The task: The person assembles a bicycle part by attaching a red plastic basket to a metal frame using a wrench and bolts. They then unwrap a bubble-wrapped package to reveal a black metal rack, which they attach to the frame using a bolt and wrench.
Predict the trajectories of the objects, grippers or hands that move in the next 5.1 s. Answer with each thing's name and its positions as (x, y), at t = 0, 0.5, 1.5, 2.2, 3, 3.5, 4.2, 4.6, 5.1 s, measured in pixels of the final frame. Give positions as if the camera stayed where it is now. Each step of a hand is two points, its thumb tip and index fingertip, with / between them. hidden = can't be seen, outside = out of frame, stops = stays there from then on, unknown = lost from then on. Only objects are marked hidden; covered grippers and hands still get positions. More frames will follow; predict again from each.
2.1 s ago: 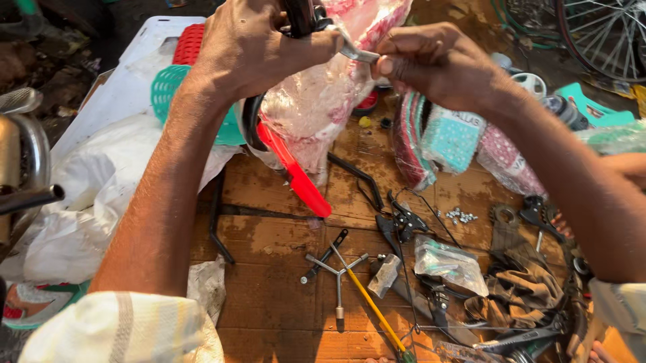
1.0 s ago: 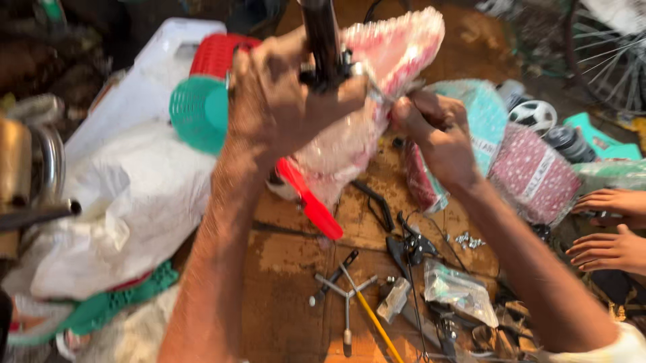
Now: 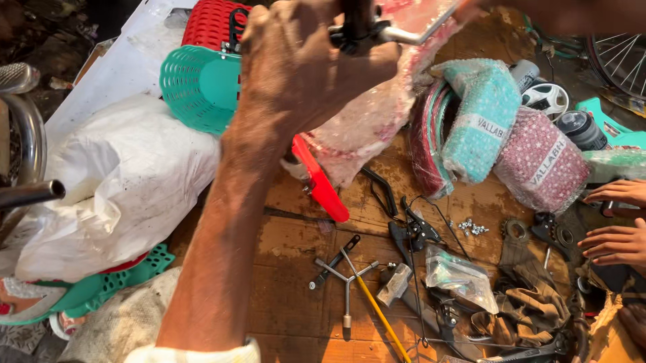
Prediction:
bicycle frame in pink bubble wrap: (361, 109) (367, 113) (357, 116) (366, 101) (367, 100) (368, 100) (355, 94) (362, 92) (347, 93)
silver offset wrench: (439, 22) (456, 53) (420, 37) (465, 16) (468, 44) (470, 59) (447, 5) (460, 57) (441, 8)
left hand: (383, 48)/(349, 2) (400, 59)/(363, 4) (361, 55)/(371, 41) (392, 46)/outside unknown
right hand: (491, 38)/(493, 38) (475, 67)/(470, 72) (466, 34)/(467, 56) (496, 0)/outside (480, 141)/(486, 147) (494, 68)/(493, 85) outside/(468, 20) (514, 97)/(506, 94) (481, 28)/(493, 29)

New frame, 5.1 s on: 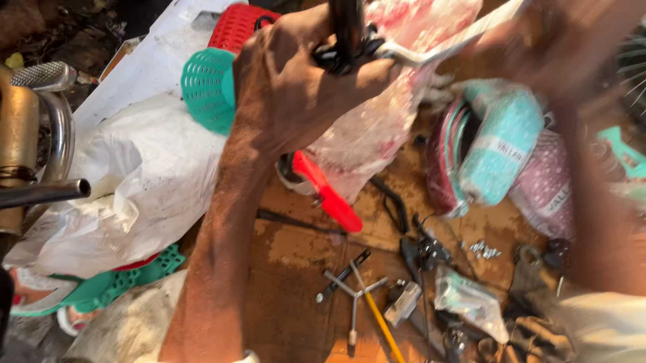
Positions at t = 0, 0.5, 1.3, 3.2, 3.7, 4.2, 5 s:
bicycle frame in pink bubble wrap: (373, 116) (400, 116) (396, 130) (378, 119) (402, 115) (404, 122) (374, 117)
silver offset wrench: (469, 35) (517, 41) (455, 102) (482, 36) (518, 66) (465, 28) (471, 43)
left hand: (384, 71)/(357, 55) (423, 76)/(395, 45) (440, 73)/(406, 31) (395, 82)/(366, 63) (433, 76)/(402, 52) (447, 55)/(413, 39) (405, 78)/(364, 59)
right hand: (509, 58)/(521, 59) (580, 114)/(573, 106) (456, 103)/(450, 125) outside/(527, 11) (524, 69)/(535, 62) (611, 295)/(576, 284) (490, 37)/(506, 51)

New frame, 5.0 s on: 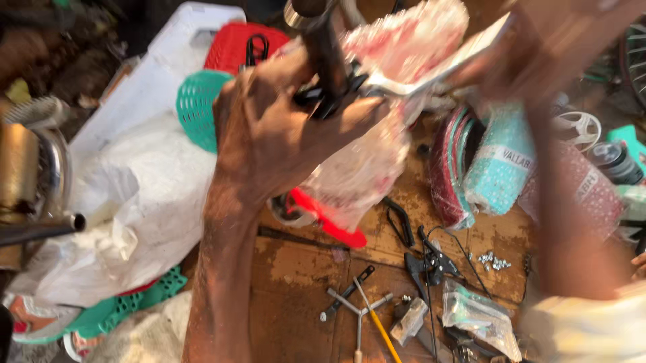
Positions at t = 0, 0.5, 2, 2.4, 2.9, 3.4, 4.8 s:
bicycle frame in pink bubble wrap: (358, 141) (395, 141) outside outside outside stops
silver offset wrench: (459, 58) (538, 110) (409, 267) stops
teal bubble-wrapped seat cushion: (502, 153) (502, 153) (502, 153) (502, 153) (502, 153) (568, 127) (325, 227)
bunch of wrapped handlebars: hidden hidden (396, 99) (396, 99) (396, 99) (396, 99) (482, 118)
left hand: (387, 104)/(346, 84) (410, 107)/(352, 100) (354, 230)/(365, 200) (371, 226)/(372, 204) (377, 220)/(381, 193) (352, 191)/(343, 166) (311, 257)/(302, 223)
right hand: (481, 48)/(499, 60) (502, 155)/(474, 175) outside outside/(642, 301) (531, 160)/(576, 143) (568, 125)/(589, 107) (478, 133)/(473, 128)

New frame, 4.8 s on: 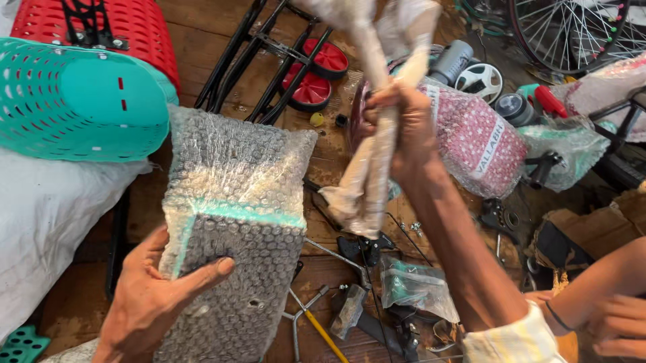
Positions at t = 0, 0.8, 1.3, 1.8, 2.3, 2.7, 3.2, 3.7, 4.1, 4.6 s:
teal bubble-wrapped seat cushion: (232, 232) (232, 248) (236, 240) (251, 231) (249, 202) (254, 207) (280, 193) (293, 184) (282, 194) (288, 196)
bunch of wrapped handlebars: (386, 81) (432, 69) stops
black metal carrier rack: (273, 48) (273, 48) (287, 46) (511, 95) (429, 155) (367, 289) stops
left hand: (222, 269)/(209, 231) (216, 238)/(181, 251) (217, 240)/(183, 251) (228, 227)/(224, 208) (229, 206)/(225, 187) (232, 225)/(213, 184) (232, 191)/(226, 174) (240, 154)/(249, 178) (212, 157)/(234, 161) (280, 181)/(262, 160)
right hand: (384, 98)/(380, 93) (363, 90)/(377, 80) (297, 57)/(305, 44) (510, 64)/(511, 29) (415, 156)/(417, 140) (369, 159)/(345, 137) (337, 165)/(326, 129) (360, 144)/(368, 104) (324, 175)/(330, 143) (323, 177)/(326, 160)

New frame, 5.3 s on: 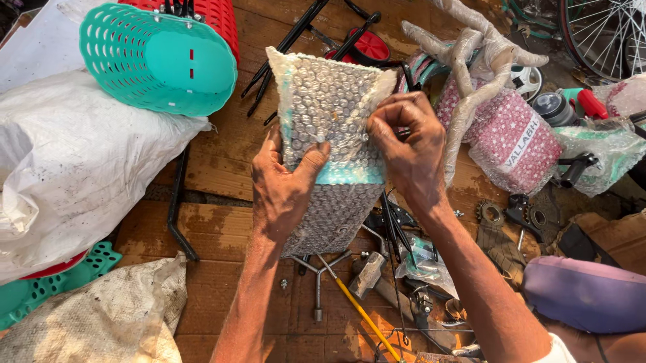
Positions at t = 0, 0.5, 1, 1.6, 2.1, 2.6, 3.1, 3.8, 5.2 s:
teal bubble-wrapped seat cushion: (331, 151) (331, 153) (332, 156) (333, 155) (338, 155) (339, 156) (342, 161) (341, 161) (341, 166)
left hand: (324, 146)/(314, 128) (321, 140)/(307, 138) (327, 143)/(308, 146) (329, 144)/(309, 143) (334, 142)/(308, 143) (325, 135)/(308, 142) (320, 136)/(312, 142) (318, 134)/(312, 130) (339, 152)/(315, 135)
right hand: (370, 123)/(373, 124) (373, 126)/(374, 118) (364, 139)/(364, 131) (370, 141)/(365, 130) (364, 142)/(369, 131) (399, 103)/(399, 98) (330, 146)/(327, 126) (335, 158)/(339, 149) (341, 138)/(338, 129)

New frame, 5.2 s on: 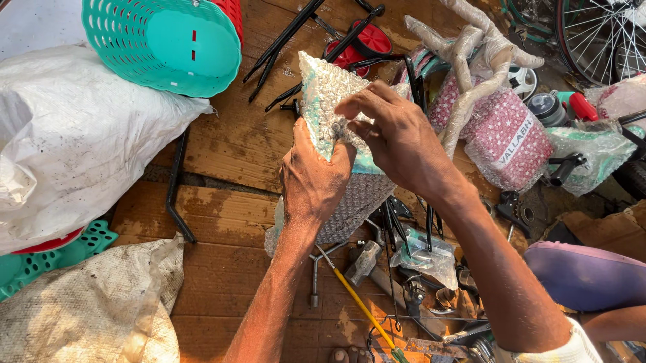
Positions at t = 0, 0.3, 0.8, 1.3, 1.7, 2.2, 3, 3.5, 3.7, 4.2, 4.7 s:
teal bubble-wrapped seat cushion: (343, 153) (341, 153) (341, 160) (290, 108) (243, 30) (352, 26) (358, 21) (361, 9) (363, 7) (356, 5) (366, 2)
black metal carrier rack: (409, 197) (409, 197) (409, 197) (402, 131) (542, 58) (379, 16) (372, 18) (375, 17) outside outside outside
left hand: (343, 139)/(319, 122) (337, 139)/(316, 121) (319, 131)/(314, 138) (237, 69)/(242, 54) outside outside outside outside outside outside outside
right hand: (345, 126)/(342, 117) (336, 128)/(333, 120) (447, 98)/(441, 101) (395, 82)/(412, 94) (557, 33)/(517, 42) (424, 53)/(414, 59) (426, 56)/(418, 53) (426, 54)/(415, 57) (428, 53)/(416, 56) (418, 67)/(400, 78) outside

